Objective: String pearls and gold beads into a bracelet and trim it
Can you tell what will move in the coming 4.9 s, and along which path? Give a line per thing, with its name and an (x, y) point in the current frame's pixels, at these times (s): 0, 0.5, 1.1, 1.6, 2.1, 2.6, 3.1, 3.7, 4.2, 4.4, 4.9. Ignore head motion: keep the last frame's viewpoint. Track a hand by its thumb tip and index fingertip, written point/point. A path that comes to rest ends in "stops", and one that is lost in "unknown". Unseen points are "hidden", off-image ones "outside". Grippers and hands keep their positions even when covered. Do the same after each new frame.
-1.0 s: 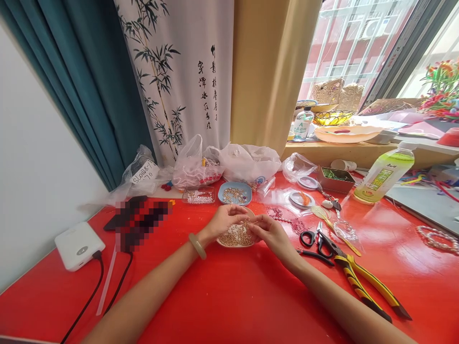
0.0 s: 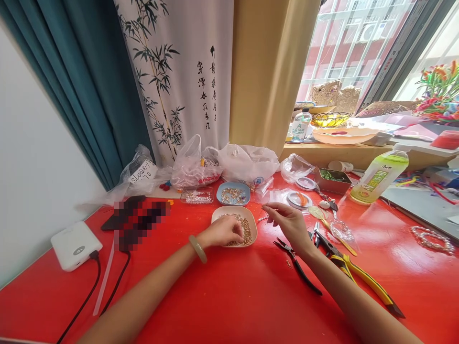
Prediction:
beaded bracelet strand: (263, 219) (262, 219) (252, 226) (268, 227) (268, 224) (264, 219) (262, 220) (259, 221) (257, 223) (256, 223) (251, 221)
clear packet of pearls: (198, 196) (198, 196) (198, 196) (198, 196) (198, 196) (198, 196) (203, 197) (204, 207) (203, 211) stops
left hand: (243, 241)/(242, 242) (245, 221)/(246, 221) (243, 222)/(244, 220) (234, 213)/(235, 214) (225, 190)/(227, 190) (224, 200)/(227, 200) (200, 198)/(202, 196) (205, 210)/(203, 213) (206, 212)/(208, 213) (209, 207)/(209, 208) (250, 212)/(249, 209)
right hand: (266, 207)/(263, 209) (263, 209)/(261, 213) (252, 222)/(253, 231) (271, 203)/(269, 209) (274, 201)/(272, 206) (269, 205)/(266, 207) (265, 208)/(262, 210) (262, 211)/(259, 213) (259, 213)/(257, 215) (258, 214)/(256, 216) (252, 219)/(251, 226)

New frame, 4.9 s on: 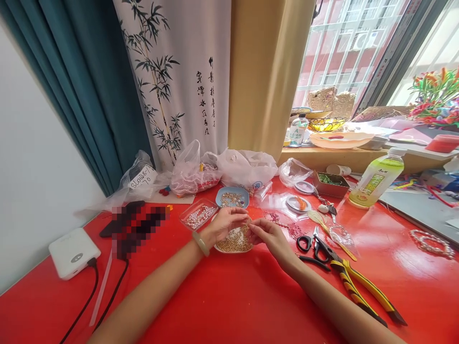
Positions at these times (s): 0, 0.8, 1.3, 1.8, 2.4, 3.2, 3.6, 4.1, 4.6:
beaded bracelet strand: (250, 226) (251, 231) (250, 230) (250, 231) (249, 223) (250, 228) (253, 223) (260, 215) (248, 228)
left hand: (248, 217)/(247, 213) (247, 220)/(248, 217) (246, 221)/(248, 217) (247, 222)/(248, 218) (249, 225)/(249, 218) (232, 234)/(235, 232) (234, 238)/(233, 238) (242, 223)/(242, 223) (244, 219)/(245, 217)
right hand: (250, 224)/(249, 230) (253, 229)/(254, 236) (253, 230)/(254, 237) (252, 231)/(253, 236) (250, 225)/(248, 224) (255, 221)/(253, 225) (255, 220)/(249, 219) (265, 212)/(261, 207) (249, 228)/(249, 232)

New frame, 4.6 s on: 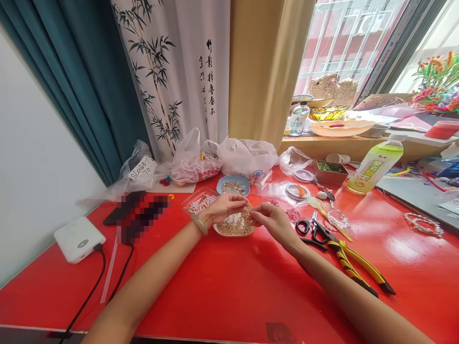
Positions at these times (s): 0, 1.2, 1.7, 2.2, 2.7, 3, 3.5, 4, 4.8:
beaded bracelet strand: (250, 212) (250, 211) (251, 207) (251, 208) (253, 213) (256, 209) (256, 205) stops
left hand: (247, 204)/(247, 203) (248, 206)/(248, 203) (249, 205)/(249, 202) (251, 206)/(253, 201) (229, 194)/(230, 192) (214, 192)/(215, 192) (201, 195)/(206, 195) (205, 202)/(207, 200) (201, 199)/(206, 200)
right hand: (251, 212)/(251, 217) (253, 214)/(253, 217) (252, 209)/(252, 207) (255, 210)/(250, 208) (257, 205)/(256, 208) (258, 203)/(256, 206) (259, 201)/(256, 202) stops

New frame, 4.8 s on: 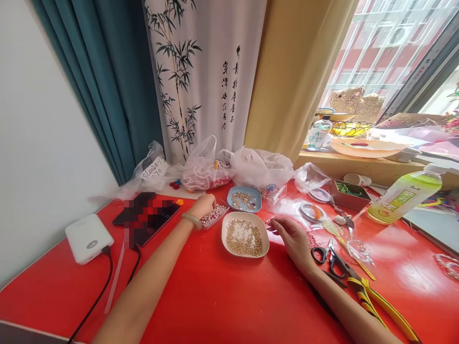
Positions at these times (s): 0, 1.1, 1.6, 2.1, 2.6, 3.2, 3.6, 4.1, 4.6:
beaded bracelet strand: (270, 224) (275, 220) (277, 218) (277, 218) (277, 218) (277, 218) (275, 221) (283, 223) (286, 235)
right hand: (274, 223)/(271, 223) (276, 223)/(272, 225) (275, 223)/(271, 226) (275, 222)/(271, 224) (287, 218)/(280, 220) (285, 218)/(280, 221) (290, 214)/(285, 216) (285, 200)/(281, 201) (288, 204)/(283, 206)

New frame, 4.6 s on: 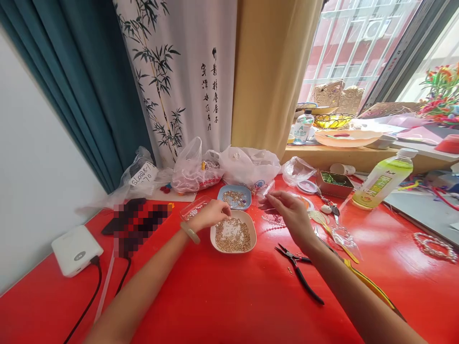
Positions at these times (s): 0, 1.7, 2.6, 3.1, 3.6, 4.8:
beaded bracelet strand: (273, 227) (260, 225) (252, 226) (246, 227) stops
left hand: (226, 219)/(231, 219) (229, 219)/(230, 223) (239, 210)/(239, 208) (244, 218)/(244, 217) (245, 222)/(245, 221) (243, 223)/(243, 222)
right hand: (269, 197)/(265, 200) (267, 211)/(264, 212) (253, 223)/(252, 228) (246, 228)/(246, 236) (246, 229)/(246, 237) (248, 233)/(246, 238)

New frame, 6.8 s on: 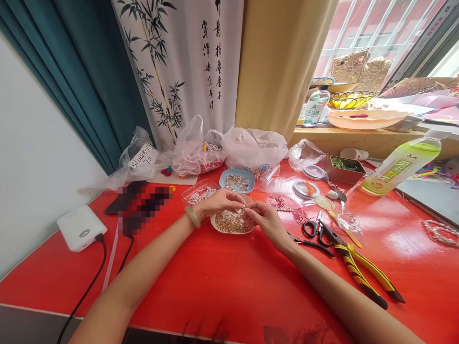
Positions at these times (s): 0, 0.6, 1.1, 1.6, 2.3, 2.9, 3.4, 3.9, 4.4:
beaded bracelet strand: (245, 206) (251, 206) (250, 206) (262, 213) (249, 214) (279, 219) (279, 220) (277, 221) (279, 217)
left hand: (244, 208)/(245, 207) (247, 200)/(248, 203) (250, 197)/(251, 198) (247, 223)/(249, 222) (244, 212)/(241, 209) (236, 218)/(235, 215) (239, 221)/(237, 217) (243, 225)/(239, 218) (225, 211)/(226, 212)
right hand: (245, 208)/(246, 213) (256, 210)/(252, 212) (252, 207)/(248, 208) (264, 199)/(261, 200) (250, 210)/(249, 211) (247, 234)/(247, 241) (249, 237)/(250, 244) (248, 235)/(248, 242) (250, 221)/(249, 226)

